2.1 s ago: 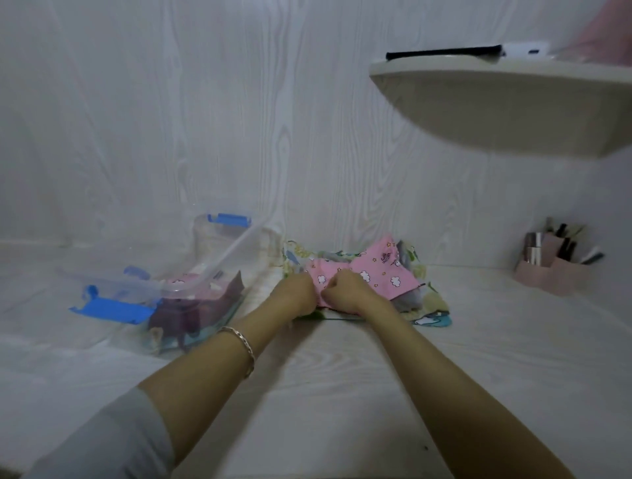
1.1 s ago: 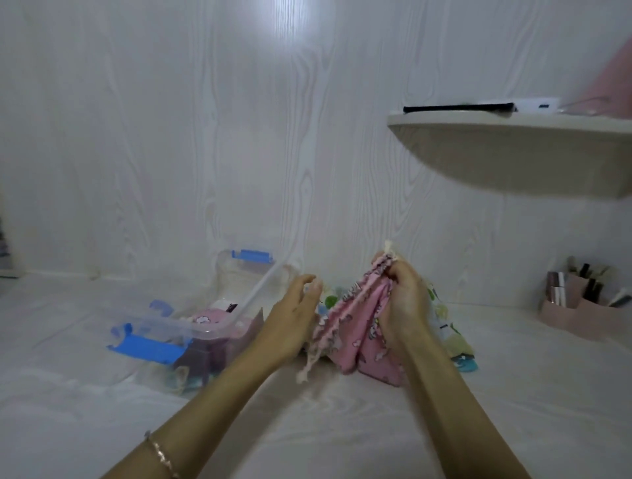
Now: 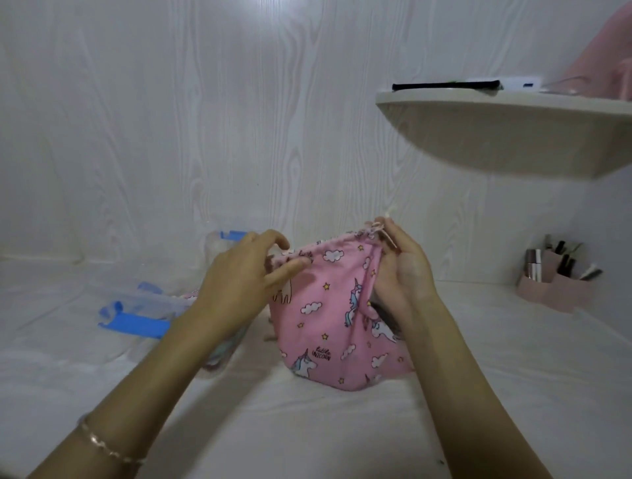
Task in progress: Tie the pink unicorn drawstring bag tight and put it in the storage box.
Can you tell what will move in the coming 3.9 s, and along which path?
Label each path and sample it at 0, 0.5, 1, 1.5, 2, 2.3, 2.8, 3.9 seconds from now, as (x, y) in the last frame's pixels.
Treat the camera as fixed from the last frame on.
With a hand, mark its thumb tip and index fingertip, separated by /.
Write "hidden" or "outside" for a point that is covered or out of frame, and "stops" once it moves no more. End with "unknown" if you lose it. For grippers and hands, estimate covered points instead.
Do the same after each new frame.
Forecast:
pink unicorn drawstring bag: (331, 314) (334, 350) (329, 364) (332, 365) (333, 376) (332, 391) (335, 396) (335, 374)
left hand: (307, 257)/(290, 252) (239, 216)/(242, 246) (326, 233)/(333, 259) (313, 271)/(313, 257) (335, 283)/(332, 301) (332, 306)/(324, 322) (329, 306)/(321, 325) (309, 284)/(314, 309)
right hand: (378, 222)/(372, 225) (378, 272)/(373, 276) (311, 260)/(305, 271) (330, 271)/(322, 281) (326, 280)/(321, 286) (328, 307)/(330, 274) (339, 305)/(325, 319) (380, 256)/(378, 283)

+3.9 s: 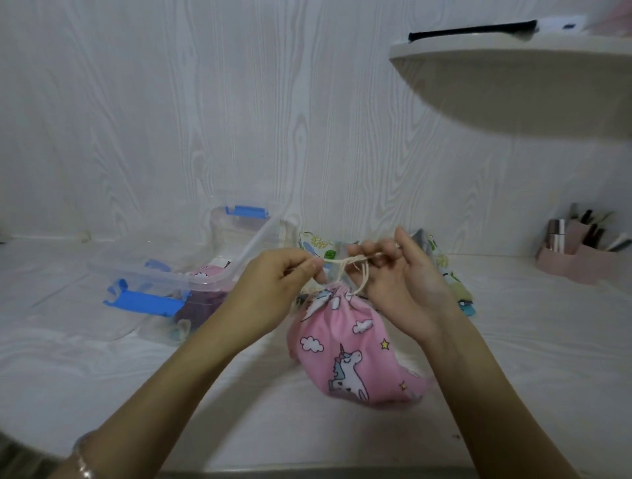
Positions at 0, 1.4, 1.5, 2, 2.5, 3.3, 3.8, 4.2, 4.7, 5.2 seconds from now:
pink unicorn drawstring bag: (348, 351) (348, 371) (348, 371) (347, 372) (346, 363) (347, 361) (347, 360) (345, 361) (348, 358) (353, 365)
left hand: (318, 258)/(324, 284) (342, 291)/(345, 278) (332, 293)/(337, 281) (353, 296)/(360, 285) (340, 285)/(342, 292) (349, 282)/(349, 289) (337, 275)/(341, 283) (337, 278)/(336, 281) (314, 264)/(320, 272) (329, 271)/(333, 275)
right hand: (395, 227)/(393, 255) (347, 279)/(330, 294) (354, 272)/(335, 286) (347, 276)/(336, 284) (339, 295)/(347, 270) (342, 287)/(312, 287) (335, 278)/(350, 266) (344, 275)/(346, 282) (356, 267)/(351, 294) (345, 278)/(352, 315)

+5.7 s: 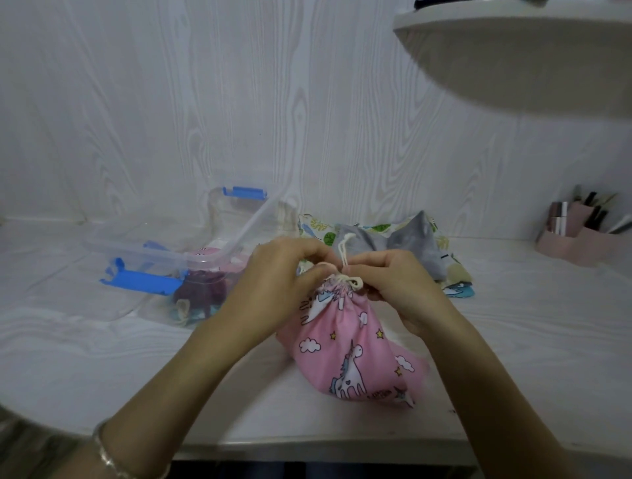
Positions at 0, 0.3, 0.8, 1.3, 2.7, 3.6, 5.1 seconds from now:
pink unicorn drawstring bag: (348, 351) (346, 357) (338, 357) (339, 353) (353, 342) (355, 298) (203, 241)
left hand: (336, 266)/(343, 267) (322, 262)/(325, 262) (328, 274)/(320, 263) (334, 275)/(329, 280) (336, 268)/(335, 268) (307, 229)/(302, 226) (192, 237)/(197, 240)
right hand: (341, 273)/(336, 273) (331, 280)/(330, 289) (331, 285)/(329, 270) (329, 272)/(321, 267) (339, 255)/(334, 260) (328, 235)/(329, 251) (171, 236)/(188, 253)

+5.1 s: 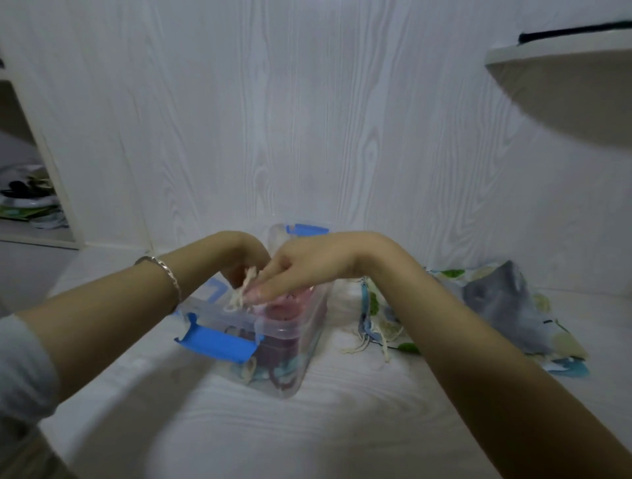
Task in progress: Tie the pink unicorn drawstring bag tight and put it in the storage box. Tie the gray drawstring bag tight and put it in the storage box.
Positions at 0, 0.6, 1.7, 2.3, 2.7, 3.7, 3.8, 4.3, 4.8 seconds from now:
gray drawstring bag: (499, 304) (499, 304) (482, 307) (451, 299) (427, 315) (431, 368) (424, 368) (418, 381) (431, 386)
right hand: (250, 295)/(264, 312) (292, 311)/(298, 309) (419, 334)/(406, 320) (490, 248)/(475, 247) (486, 270)/(448, 269) (444, 293)/(450, 324) (432, 302)/(449, 321) (412, 288)/(402, 304) (423, 274)/(421, 299)

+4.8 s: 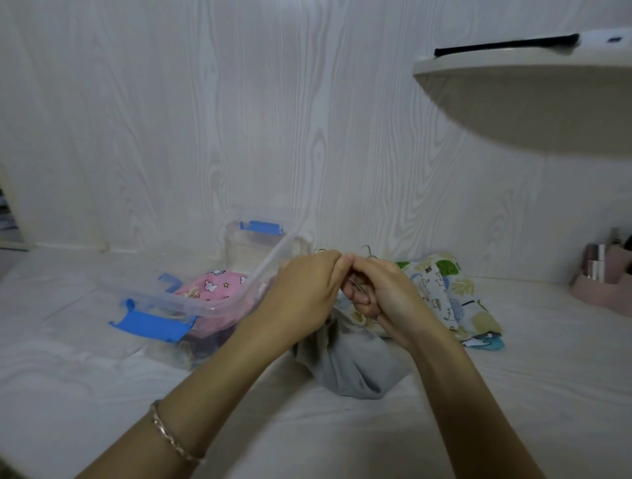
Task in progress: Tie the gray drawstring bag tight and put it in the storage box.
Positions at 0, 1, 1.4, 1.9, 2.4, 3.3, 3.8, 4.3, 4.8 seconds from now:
left hand: (352, 252)/(348, 279) (349, 244)/(345, 280) (335, 251)/(335, 282) (301, 223)/(303, 246) (315, 226)/(327, 246) (338, 296)/(324, 243) (340, 282)/(327, 270) (348, 282)/(350, 261) (351, 304)/(359, 301)
right hand: (347, 259)/(343, 280) (361, 277)/(356, 289) (377, 246)/(349, 260) (417, 250)/(417, 285) (351, 294)/(354, 272) (355, 307)/(355, 321) (358, 281)/(349, 285) (348, 301)/(337, 305) (357, 296)/(345, 306)

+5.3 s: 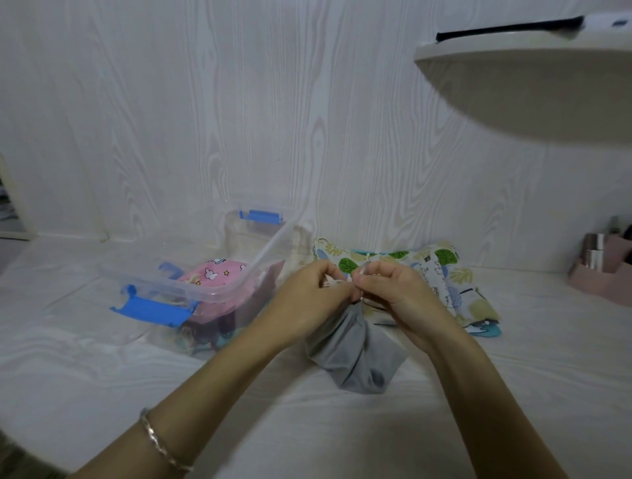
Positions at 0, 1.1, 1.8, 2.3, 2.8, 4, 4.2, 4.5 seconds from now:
gray drawstring bag: (355, 351) (352, 350) (352, 350) (352, 349) (352, 347) (348, 336) (351, 341) (353, 349)
left hand: (353, 283)/(348, 287) (341, 283)/(340, 298) (348, 284)/(349, 294) (346, 282)/(348, 294) (344, 278)/(348, 289) (320, 271)/(321, 284) (320, 264)/(326, 279) (331, 271)/(335, 284)
right hand: (350, 281)/(352, 286) (350, 283)/(342, 277) (351, 292)/(349, 291) (354, 288)/(345, 289) (350, 292)/(348, 278) (375, 296)/(374, 301) (370, 300)/(369, 309) (348, 282)/(355, 316)

